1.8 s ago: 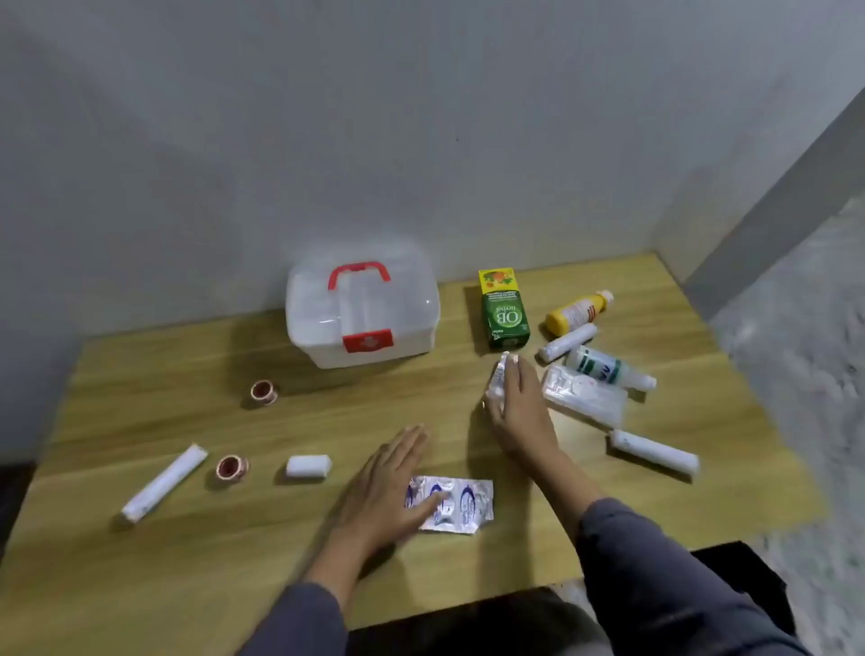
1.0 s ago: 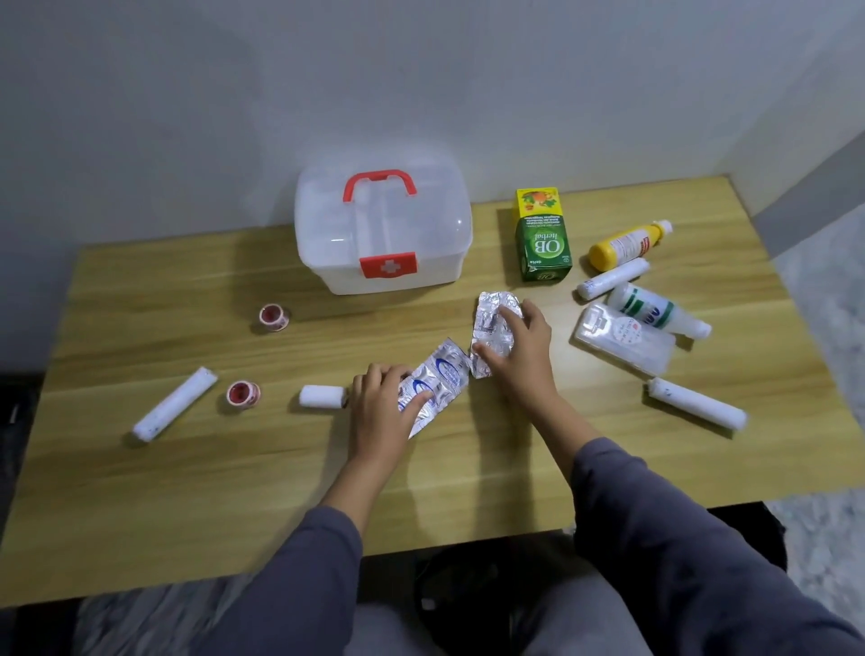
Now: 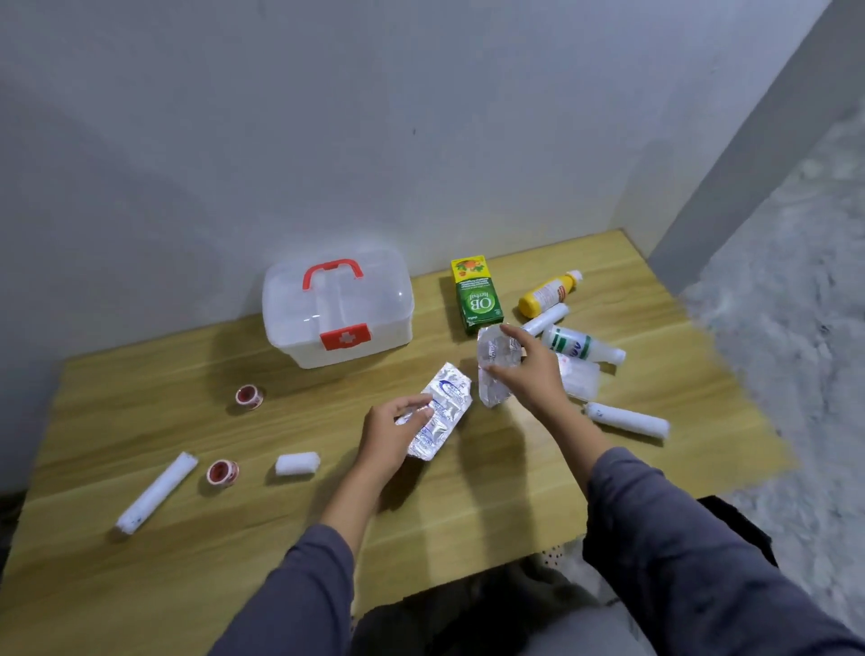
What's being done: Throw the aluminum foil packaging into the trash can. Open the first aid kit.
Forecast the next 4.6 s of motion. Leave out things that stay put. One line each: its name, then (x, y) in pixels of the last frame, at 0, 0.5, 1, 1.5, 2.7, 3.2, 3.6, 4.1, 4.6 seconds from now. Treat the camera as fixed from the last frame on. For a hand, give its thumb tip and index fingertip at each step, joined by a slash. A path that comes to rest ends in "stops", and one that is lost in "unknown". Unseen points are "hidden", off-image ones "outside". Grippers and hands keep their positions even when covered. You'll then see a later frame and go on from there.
blue-printed foil strip: (438, 410) (749, 357) outside (757, 539) hidden hidden hidden hidden hidden
silver foil blister pack: (496, 363) (842, 405) outside (776, 576) hidden hidden hidden hidden hidden
plastic first aid kit with red handle: (339, 308) (339, 308) (339, 308) (339, 308) (339, 308) (339, 308) (341, 317) (355, 330) (356, 338)
left hand: (434, 412)/(435, 400) (730, 389)/(742, 349) outside (750, 555)/(750, 529) (606, 251)/(591, 194) (338, 330)/(304, 271) (320, 355)/(280, 292) (336, 357)/(287, 304) (353, 360)/(296, 318)
right hand: (486, 365)/(501, 325) (821, 412)/outside outside (769, 584)/(783, 578) (654, 259)/(686, 221) (361, 297)/(363, 248) (338, 351)/(333, 297) (357, 362)/(342, 337) (352, 343)/(337, 325)

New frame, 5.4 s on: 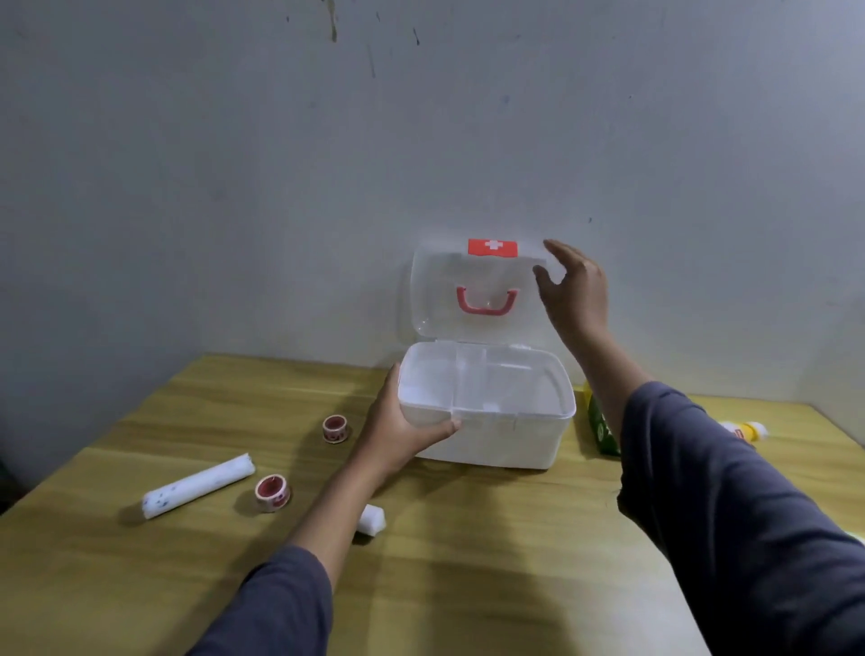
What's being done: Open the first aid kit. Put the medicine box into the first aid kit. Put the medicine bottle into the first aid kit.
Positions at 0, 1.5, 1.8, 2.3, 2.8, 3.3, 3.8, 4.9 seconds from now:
plastic first aid kit with red handle: (485, 383) (487, 418) stops
green and yellow medicine box: (600, 426) (612, 403) (629, 373) (560, 370) (536, 392) (513, 402) (507, 412) (510, 417)
clear pack of cotton swabs: (753, 534) (753, 534) (753, 534) (753, 534) (753, 534) (753, 534) (753, 534) (708, 517)
left hand: (462, 423)/(425, 357) (471, 431)/(421, 366) (473, 434)/(419, 369) (472, 432)/(414, 365) (468, 433)/(413, 368) (468, 432)/(419, 367) (468, 434)/(419, 369) (470, 432)/(414, 374)
right hand: (540, 267)/(545, 241) (592, 428)/(633, 400) (614, 403)/(648, 375) (582, 397)/(583, 342) (558, 409)/(541, 356) (519, 421)/(504, 383) (504, 419)/(494, 398) (683, 525)/(682, 474)

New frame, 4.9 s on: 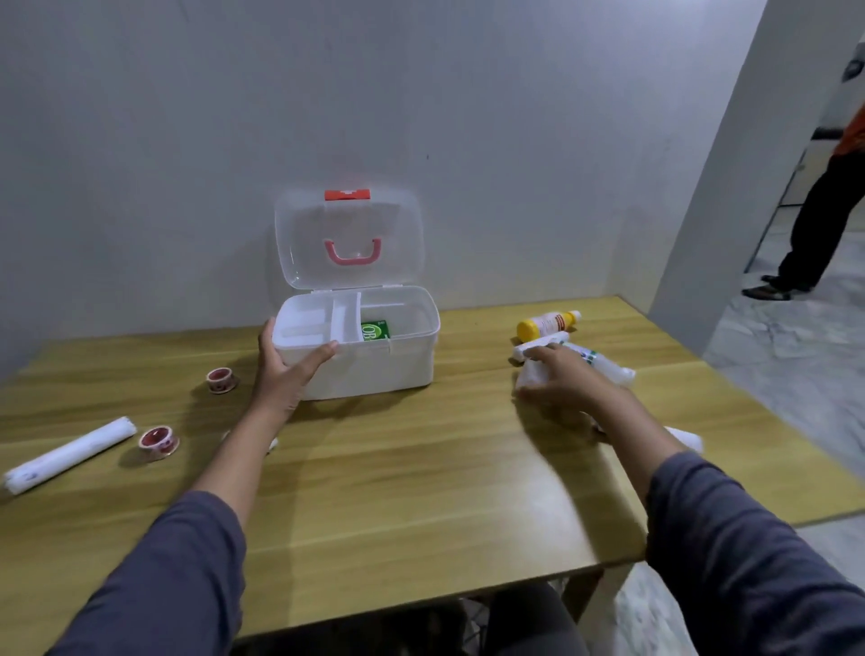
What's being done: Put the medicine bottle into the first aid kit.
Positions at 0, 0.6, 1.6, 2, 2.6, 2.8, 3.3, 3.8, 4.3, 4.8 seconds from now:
clear pack of cotton swabs: (532, 376) (450, 276) (384, 324) (376, 324) (378, 329) (378, 329) (378, 329) (378, 329) hidden hidden
white bottle with green label: (595, 363) (595, 363) (595, 363) (595, 363) (595, 363) (595, 363) (526, 420) (452, 309) (379, 330) (371, 319)
left hand: (338, 345)/(286, 311) (337, 347)/(290, 312) (333, 348)/(287, 315) (335, 347)/(287, 315) (341, 346)/(289, 313) (342, 343)/(288, 313) (338, 343)/(278, 319) (339, 345)/(284, 321) (338, 345)/(285, 321) (347, 345)/(311, 309)
right hand: (518, 387)/(519, 354) (432, 298)/(444, 265) (395, 345)/(394, 323) (380, 339)/(380, 312) (392, 310)/(397, 292) (444, 326)/(453, 310) (516, 417)/(539, 410) (435, 316)/(456, 311) (374, 340)/(394, 320) (365, 341)/(371, 328)

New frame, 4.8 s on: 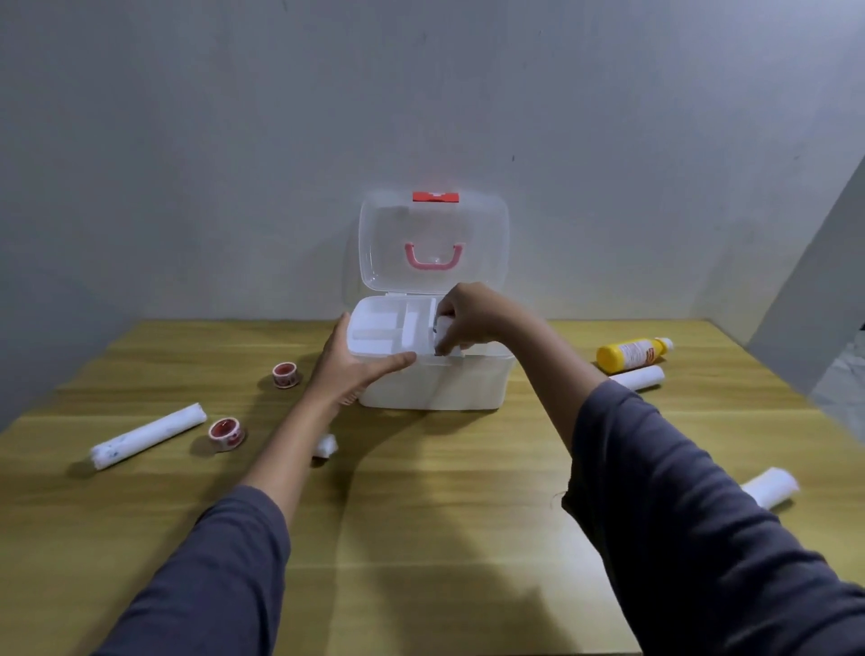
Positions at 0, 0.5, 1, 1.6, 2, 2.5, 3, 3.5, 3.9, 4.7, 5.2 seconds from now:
yellow medicine bottle: (631, 354) (631, 354) (604, 363) (569, 314) (507, 285) (480, 327) (489, 336) stops
long white gauze roll: (768, 490) (768, 490) (768, 490) (768, 490) (768, 490) (768, 490) (768, 490) (761, 482) (644, 379) (578, 354) (557, 242)
medium white gauze roll: (638, 379) (638, 379) (638, 379) (638, 379) (638, 379) (638, 379) (638, 379) (638, 379) (613, 374) (573, 349) (544, 257)
right hand: (433, 352)/(439, 338) (589, 304)/(603, 296) (595, 338)/(617, 327) (557, 305)/(573, 299) (488, 278)/(511, 259) (459, 316)/(485, 326) (530, 339)/(544, 321) (676, 428)/(766, 440) (584, 363)/(643, 370) (566, 358)/(580, 349) (529, 240)/(543, 227)

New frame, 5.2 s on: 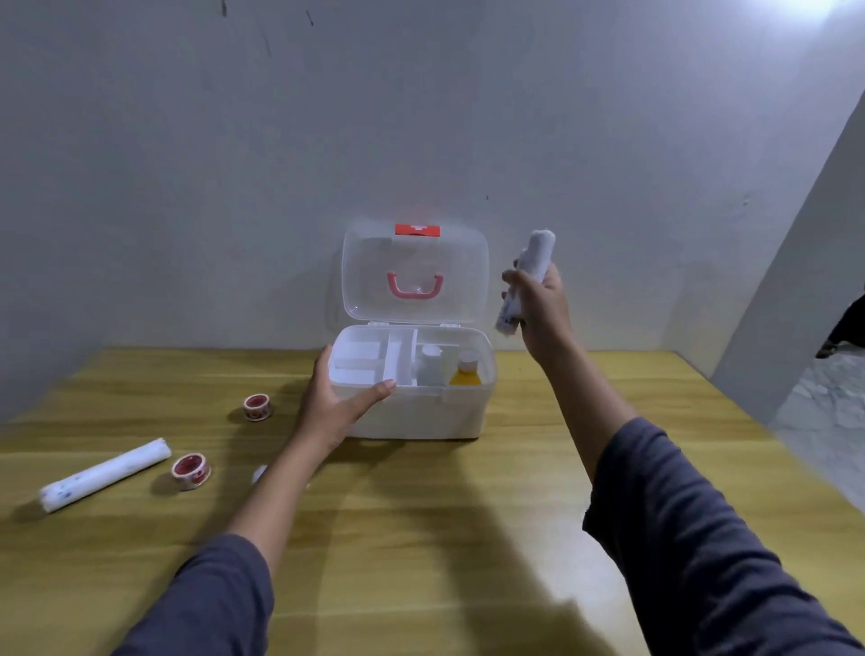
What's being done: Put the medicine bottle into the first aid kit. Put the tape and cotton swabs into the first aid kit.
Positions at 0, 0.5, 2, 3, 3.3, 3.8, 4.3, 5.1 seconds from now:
long white gauze roll: (528, 280) (485, 311) (472, 336) stops
medium white gauze roll: (515, 295) (477, 324) hidden hidden hidden hidden hidden hidden
red and white tape roll: (191, 471) (191, 471) (191, 471) (191, 471) (191, 471) hidden hidden (356, 338)
red and white tape roll: (257, 407) (257, 407) (257, 407) (257, 407) (257, 407) (267, 403) (304, 313) (371, 336)
left hand: (401, 384)/(350, 338) (399, 384)/(348, 339) (392, 382)/(347, 337) (287, 386)/(234, 353) (231, 449)/(191, 403) (278, 405)/(262, 378) (311, 312)/(315, 312) (365, 345)/(357, 340)
right hand: (502, 277)/(515, 265) (457, 320)/(476, 298) (451, 348)/(464, 354) (452, 344)/(468, 352) (456, 342)/(472, 356) (457, 343)/(467, 345) (457, 344)/(464, 344) (457, 345)/(465, 336)

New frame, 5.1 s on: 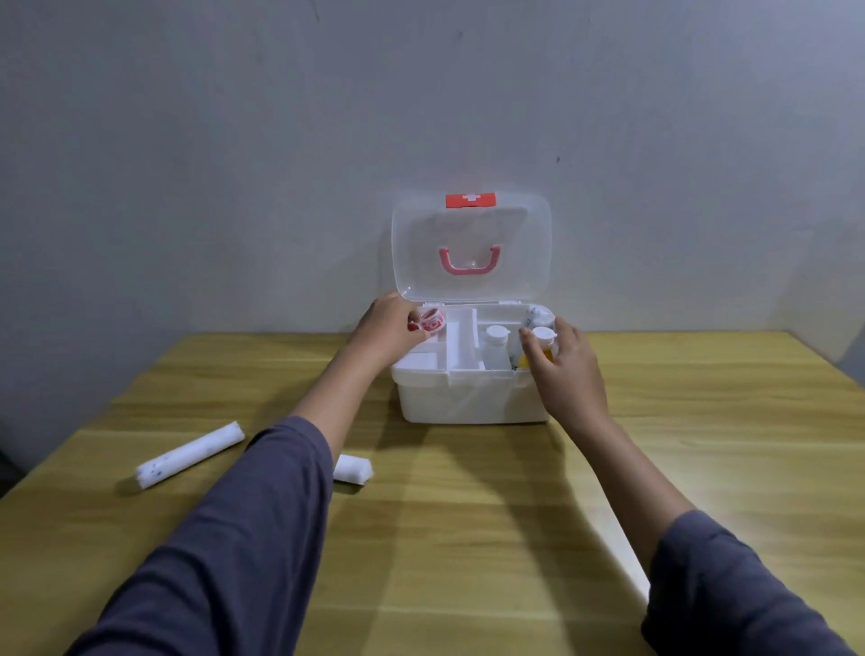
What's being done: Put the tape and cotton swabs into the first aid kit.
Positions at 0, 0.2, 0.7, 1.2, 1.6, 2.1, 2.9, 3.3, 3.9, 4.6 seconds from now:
long white gauze roll: (189, 454) (189, 454) (189, 454) (203, 446) (334, 432) (326, 440) (420, 319) (462, 315) (462, 335) (461, 340)
short white bandage roll: (351, 469) (351, 469) (351, 469) (351, 469) (351, 469) (326, 457) hidden hidden hidden (417, 358)
left hand: (425, 329)/(417, 324) (430, 329)/(415, 322) (439, 324)/(438, 325) (220, 420)/(210, 419) (349, 424)/(336, 406) (348, 450)/(318, 424) (429, 331)/(403, 309) (444, 332)/(456, 313) (474, 337)/(452, 332) (463, 371)/(408, 320)
right hand: (526, 328)/(534, 318) (527, 328)/(535, 318) (527, 327)/(537, 315) (526, 327)/(538, 330) (526, 331)/(543, 329) (524, 332)/(540, 340) (523, 332)/(535, 321) (524, 333)/(535, 322) (523, 333)/(534, 321) (532, 317)/(559, 298)

